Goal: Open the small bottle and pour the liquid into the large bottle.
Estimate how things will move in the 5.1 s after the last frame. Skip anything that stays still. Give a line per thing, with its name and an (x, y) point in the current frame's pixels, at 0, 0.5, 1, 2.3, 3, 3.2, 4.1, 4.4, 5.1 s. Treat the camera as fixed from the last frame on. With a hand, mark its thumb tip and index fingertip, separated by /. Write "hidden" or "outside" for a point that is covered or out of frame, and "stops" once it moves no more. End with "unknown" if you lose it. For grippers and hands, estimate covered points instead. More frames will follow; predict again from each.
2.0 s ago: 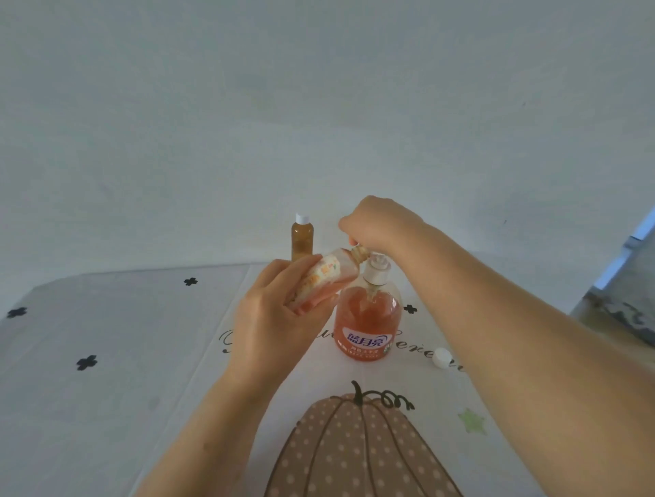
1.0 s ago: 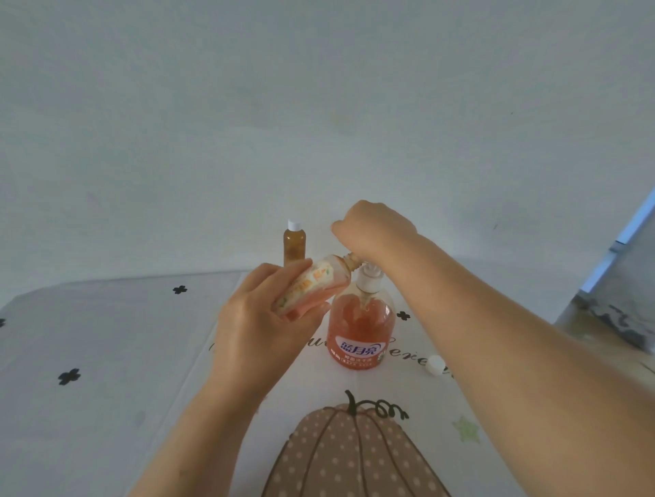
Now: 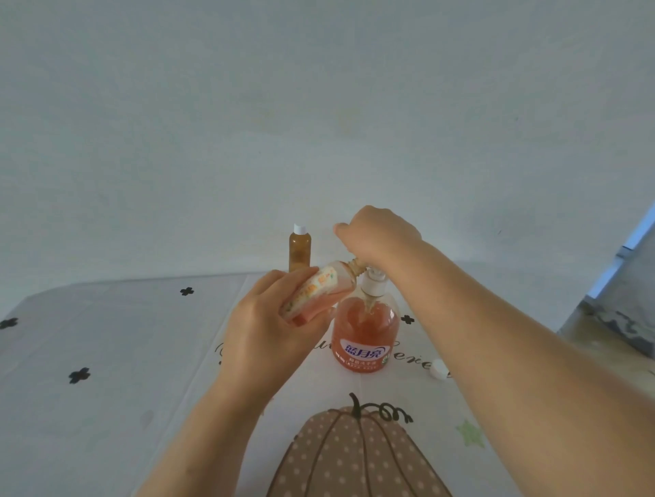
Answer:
right hand: (348, 226)/(357, 248) (348, 241)/(346, 259) (355, 236)/(349, 250) (350, 236)/(348, 253) (353, 233)/(350, 248) (351, 236)/(348, 249) (351, 246)/(346, 261) (348, 229)/(345, 248) (350, 220)/(349, 245)

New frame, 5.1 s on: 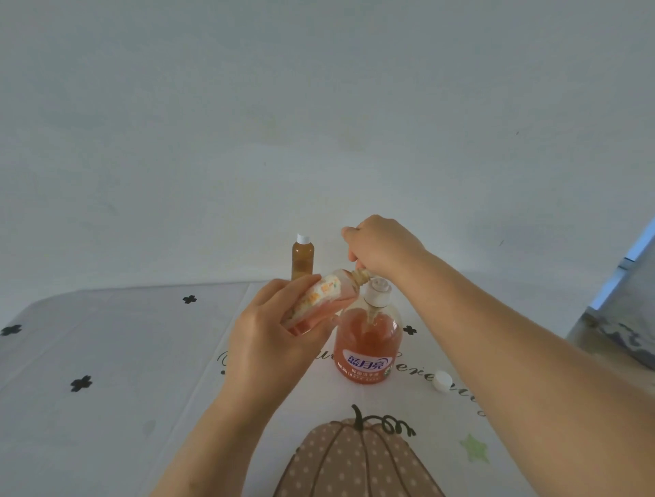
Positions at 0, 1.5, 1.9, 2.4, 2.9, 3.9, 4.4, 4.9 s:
left hand: (336, 319)/(321, 277) (335, 324)/(327, 284) (340, 320)/(325, 278) (339, 323)/(327, 282) (339, 320)/(324, 276) (354, 322)/(330, 277) (350, 321)/(330, 283) (341, 321)/(327, 280)
right hand: (354, 230)/(352, 256) (354, 246)/(350, 267) (354, 236)/(352, 255) (351, 235)/(352, 266) (355, 229)/(355, 256) (353, 228)/(354, 254) (351, 236)/(350, 259) (350, 235)/(350, 257)

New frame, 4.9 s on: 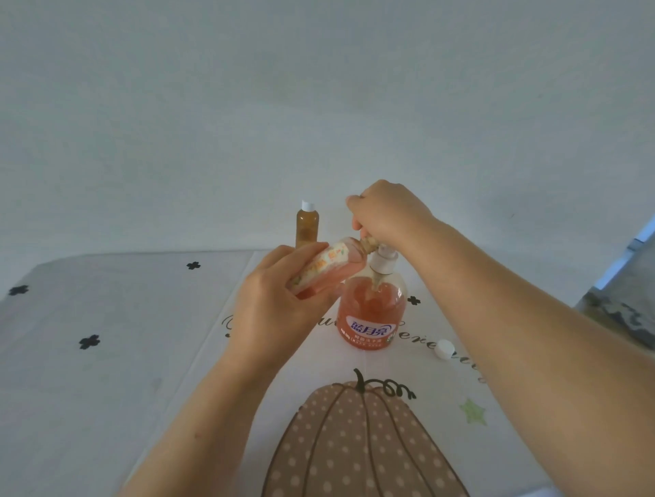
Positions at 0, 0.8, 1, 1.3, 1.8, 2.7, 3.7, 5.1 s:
right hand: (357, 200)/(356, 223) (360, 207)/(358, 228) (358, 210)/(355, 228) (358, 202)/(356, 222) (346, 213)/(349, 236) (345, 202)/(350, 228) (353, 198)/(354, 226) (359, 203)/(357, 228)

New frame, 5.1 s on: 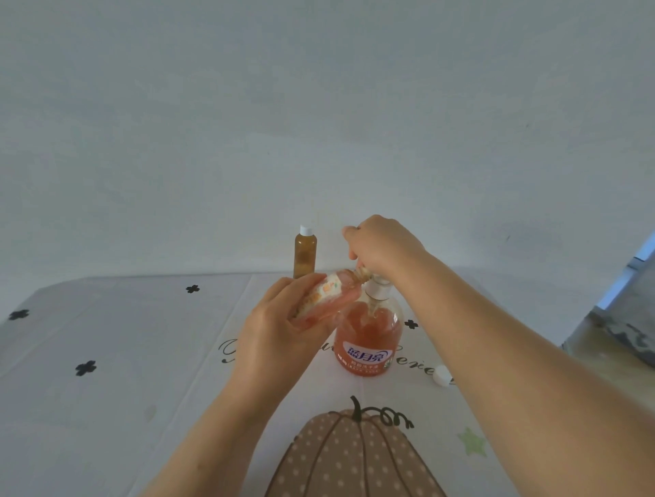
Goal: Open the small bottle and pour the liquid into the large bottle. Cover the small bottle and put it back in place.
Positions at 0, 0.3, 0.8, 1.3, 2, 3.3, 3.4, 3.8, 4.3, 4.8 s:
small clear bottle with pink liquid: (326, 298) (329, 300) (326, 300) (363, 330) (391, 363) (367, 370) (362, 367) (366, 371) (359, 363) (322, 358)
white screw cap: (442, 375) (442, 375) (442, 375) (442, 375) (446, 378) (414, 357) (407, 350) (417, 362) (407, 348) (353, 328)
left hand: (343, 315)/(332, 274) (346, 315)/(334, 284) (340, 313)/(330, 294) (378, 351)/(362, 327) (411, 384)/(387, 343) (379, 393)/(366, 344) (375, 388)/(359, 342) (378, 389)/(362, 339) (374, 382)/(370, 342) (338, 368)/(324, 371)
right hand: (355, 229)/(353, 253) (359, 219)/(354, 241) (382, 207)/(373, 219) (436, 295)/(427, 294) (444, 376)/(430, 361) (392, 319)/(406, 348) (394, 340)/(390, 329) (395, 326)/(398, 353) (384, 327)/(397, 351) (337, 305)/(354, 335)

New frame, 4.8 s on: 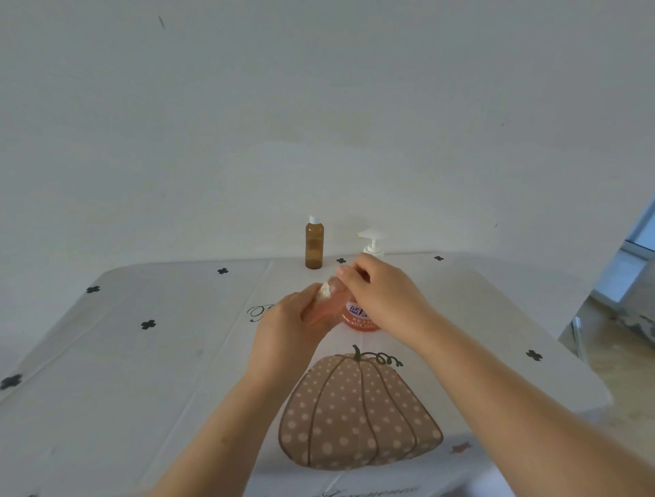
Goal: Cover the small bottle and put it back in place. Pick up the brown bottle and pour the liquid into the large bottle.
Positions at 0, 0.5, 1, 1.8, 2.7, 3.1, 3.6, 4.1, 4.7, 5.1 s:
small clear bottle with pink liquid: (327, 303) (270, 283) (237, 254) (232, 247) stops
white screw cap: (348, 275) (269, 246) (232, 227) stops
small brown bottle: (314, 244) (314, 244) (314, 244) hidden (293, 242) (291, 261) (316, 282) (329, 287) (329, 287) (329, 280)
white screw cap: (314, 219) (314, 219) (314, 219) hidden (303, 218) (304, 246) (337, 270) (359, 276) (397, 275) (411, 300)
left hand: (340, 312)/(329, 314) (276, 278)/(274, 280) (237, 241)/(239, 240) (225, 242)/(228, 234) (276, 249)/(269, 231) (297, 275)/(287, 251) (325, 302)/(321, 274) (342, 303)/(339, 277) (342, 302)/(339, 279) (343, 292)/(335, 270)
right hand: (337, 264)/(352, 287) (294, 274)/(279, 273) (249, 253)/(242, 244) (289, 224)/(283, 212) (305, 217)/(301, 210) (304, 231)/(304, 242) (331, 264)/(338, 279) (354, 280)/(350, 273) (396, 278)/(398, 271) (431, 324)/(422, 318)

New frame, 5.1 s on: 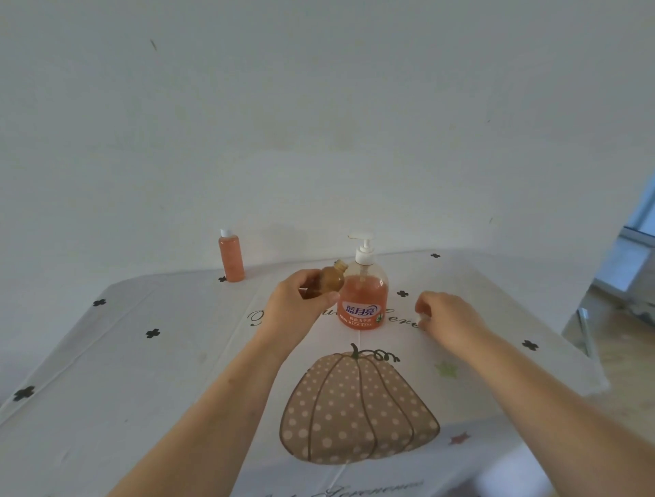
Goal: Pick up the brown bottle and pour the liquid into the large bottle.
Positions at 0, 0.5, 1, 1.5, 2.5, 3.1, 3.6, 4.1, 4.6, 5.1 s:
small brown bottle: (324, 281) (326, 268) (330, 255) (323, 254) (319, 261) stops
white screw cap: (405, 296) (422, 322) stops
left hand: (337, 292)/(329, 271) (339, 276)/(329, 255) (338, 262)/(329, 234) (324, 274)/(318, 249) (325, 276)/(315, 259) (314, 275)/(314, 254) (310, 266)/(310, 254) stops
right hand: (427, 320)/(419, 314) (388, 236)/(384, 235) (366, 224)/(355, 227) (355, 199)/(353, 206) (358, 239)/(364, 240) (359, 209)/(349, 213) (356, 236)/(357, 238) (357, 224)/(354, 229) (355, 233)/(349, 243) (357, 230)/(349, 239)

